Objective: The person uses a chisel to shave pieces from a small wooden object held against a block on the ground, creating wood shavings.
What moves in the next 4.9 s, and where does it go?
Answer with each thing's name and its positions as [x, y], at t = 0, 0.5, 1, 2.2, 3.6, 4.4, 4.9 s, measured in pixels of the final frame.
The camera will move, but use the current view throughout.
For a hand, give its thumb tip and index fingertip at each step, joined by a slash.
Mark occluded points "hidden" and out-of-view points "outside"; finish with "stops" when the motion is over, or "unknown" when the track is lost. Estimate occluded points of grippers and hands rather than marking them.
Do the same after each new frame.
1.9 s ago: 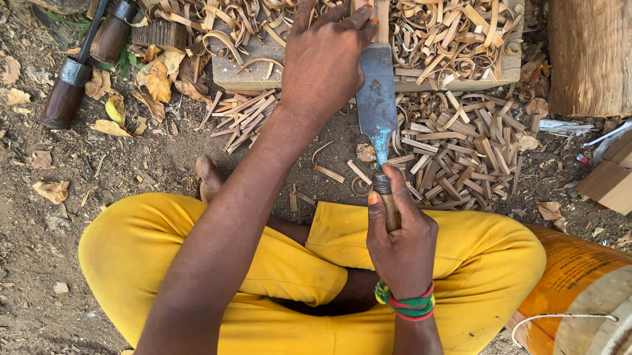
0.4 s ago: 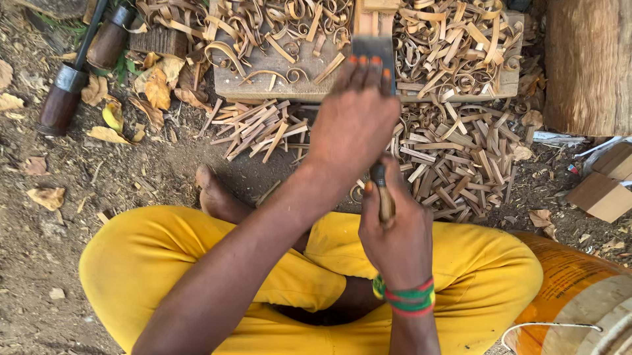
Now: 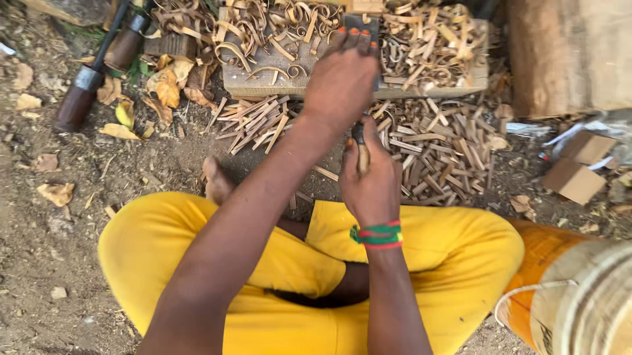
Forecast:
wide flat chisel with blue neck and wooden handle: [360, 104] [400, 140] [383, 144] [380, 110] [379, 154] [373, 155] [365, 159]
small thin wooden strip: [363, 29] [365, 25] [361, 33] [362, 35] [283, 81] hidden hidden
left hand: [363, 66]/[371, 44] [345, 59]/[373, 45] [349, 63]/[361, 54] [324, 46]/[346, 30] [279, 83]/[285, 56] [265, 92]/[270, 71] [272, 91]/[275, 75]
right hand: [353, 148]/[360, 117] [385, 186]/[398, 161] [374, 189]/[387, 165] [370, 154]/[377, 128] [373, 194]/[384, 171] [369, 194]/[380, 173] [364, 199]/[372, 176]

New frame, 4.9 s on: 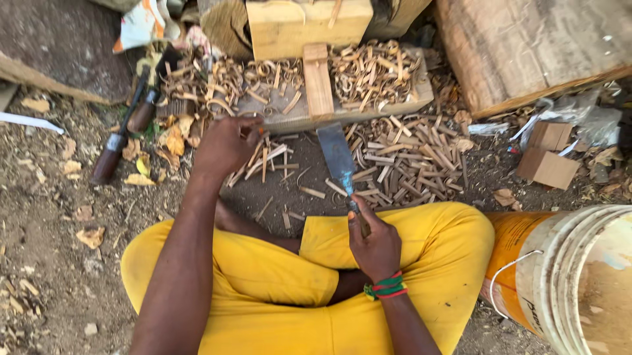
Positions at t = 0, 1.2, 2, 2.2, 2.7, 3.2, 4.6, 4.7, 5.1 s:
wide flat chisel with blue neck and wooden handle: [346, 179] [291, 206] [292, 208] [293, 206] [293, 208] [293, 209] [357, 213] [371, 208] [365, 209]
left hand: [260, 134]/[261, 122] [339, 156]/[342, 154] [346, 185]/[346, 181] [335, 183]/[342, 172] [356, 187]/[359, 182] [356, 205]/[361, 197] [326, 99]/[323, 80] [325, 99]/[323, 80] [323, 96]/[315, 69]
right hand: [350, 214]/[355, 194] [305, 245]/[314, 216] [303, 250]/[310, 236] [302, 246]/[310, 225] [302, 246]/[310, 226] [305, 252]/[311, 239] [357, 247]/[364, 223] [367, 244]/[375, 222] [361, 244]/[371, 223]

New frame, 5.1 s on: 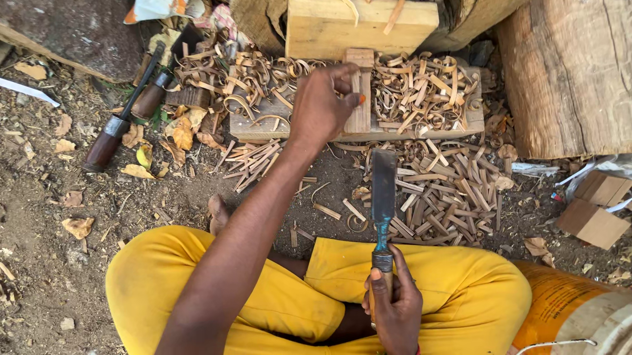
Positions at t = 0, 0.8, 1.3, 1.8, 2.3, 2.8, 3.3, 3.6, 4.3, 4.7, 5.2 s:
wide flat chisel with blue neck and wooden handle: [382, 232] [373, 232] [383, 226] [382, 189] [377, 182] [375, 184] [375, 182] [375, 181] [372, 191] stops
left hand: [357, 101]/[353, 70] [352, 104]/[351, 88] [349, 98]/[355, 89] [341, 102]/[367, 87] [344, 105]/[364, 89] [345, 112]/[363, 90] [345, 106]/[365, 88] [345, 105]/[365, 87] [373, 161]/[370, 157] [377, 147]/[376, 136] [378, 150]/[377, 130]
right hand: [373, 271]/[386, 246] [367, 274]/[380, 247] [373, 269]/[391, 240] [373, 237]/[392, 207] [369, 229]/[386, 201] [368, 231]/[381, 203] [369, 229]/[384, 203] [368, 229]/[383, 202] [366, 234]/[378, 201] [369, 230]/[378, 200] [363, 226]/[371, 200]

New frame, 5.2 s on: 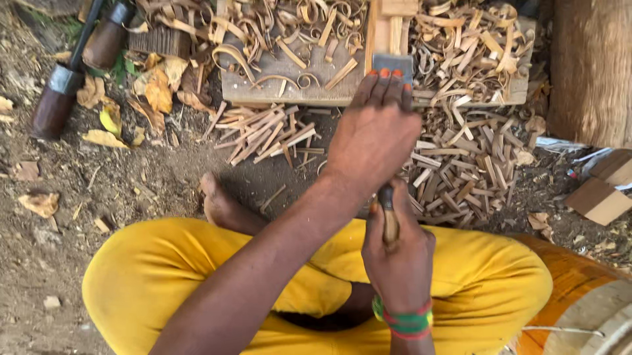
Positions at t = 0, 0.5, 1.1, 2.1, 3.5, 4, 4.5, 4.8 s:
wide flat chisel with blue neck and wooden handle: [388, 158] [391, 104] [404, 142] [394, 109] [392, 109] [420, 146] [393, 135] [393, 138]
left hand: [396, 114]/[397, 88] [340, 91]/[368, 51] [347, 35]/[369, 10] [383, 82]/[403, 48] [384, 71]/[388, 60] [343, 62]/[366, 34] [381, 100]/[386, 85] [384, 100]/[385, 91]
right hand: [376, 204]/[387, 174] [376, 152]/[389, 117] [392, 198]/[409, 167] [377, 165]/[392, 131] [378, 159]/[391, 125] [403, 194]/[421, 161] [381, 188]/[393, 158] [381, 187]/[392, 156]

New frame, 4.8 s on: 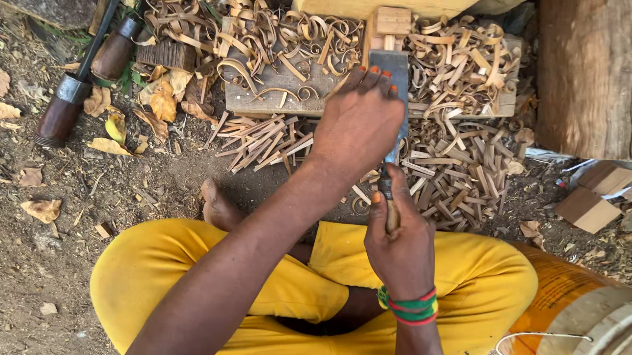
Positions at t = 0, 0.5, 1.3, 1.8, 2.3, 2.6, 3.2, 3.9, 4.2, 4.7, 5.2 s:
wide flat chisel with blue neck and wooden handle: [389, 148] [396, 123] [391, 170] [389, 172] [388, 171] [389, 172] [386, 166] [382, 164] [390, 160] [382, 162] [380, 143]
left hand: [380, 112]/[381, 103] [356, 108]/[375, 54] [362, 75]/[372, 61] [371, 70]/[381, 55] [367, 72]/[377, 59] [355, 72]/[375, 62] [355, 74]/[378, 60] [342, 75]/[376, 58] [340, 76]/[375, 55] [348, 74]/[379, 48] [383, 125]/[386, 100]
right hand: [377, 195]/[389, 165] [385, 170]/[403, 135] [376, 218]/[394, 191] [371, 220]/[393, 190] [371, 221]/[393, 190] [372, 222]/[392, 192] [372, 216]/[391, 188] [373, 215]/[389, 190] [381, 208]/[394, 186] [376, 210]/[386, 182] [372, 189]/[388, 154]

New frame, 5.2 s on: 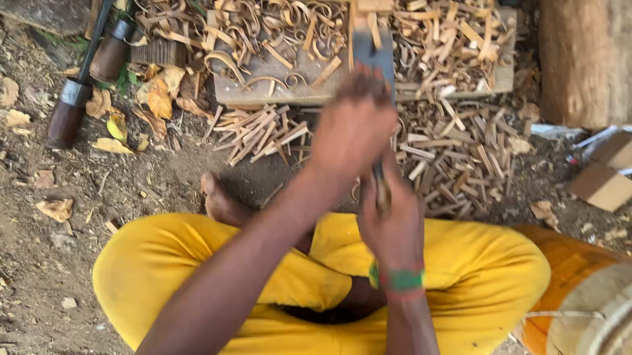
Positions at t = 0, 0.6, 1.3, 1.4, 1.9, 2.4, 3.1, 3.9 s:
wide flat chisel with blue neck and wooden handle: [375, 128] [422, 140] [387, 145] [386, 141] [378, 106] [418, 133] [401, 130] [405, 149]
left hand: [377, 110]/[379, 84] [330, 51]/[350, 21] [354, 78]/[376, 62] [368, 93]/[376, 89] [368, 75]/[373, 66] [358, 54]/[380, 19] [361, 49]/[366, 42] [345, 59]/[369, 39]
right hand: [369, 175]/[382, 138] [403, 186]/[415, 155] [381, 195]/[391, 167] [380, 191]/[390, 163] [367, 162]/[377, 129] [409, 175]/[411, 144] [396, 178]/[410, 148] [401, 200]/[414, 172]

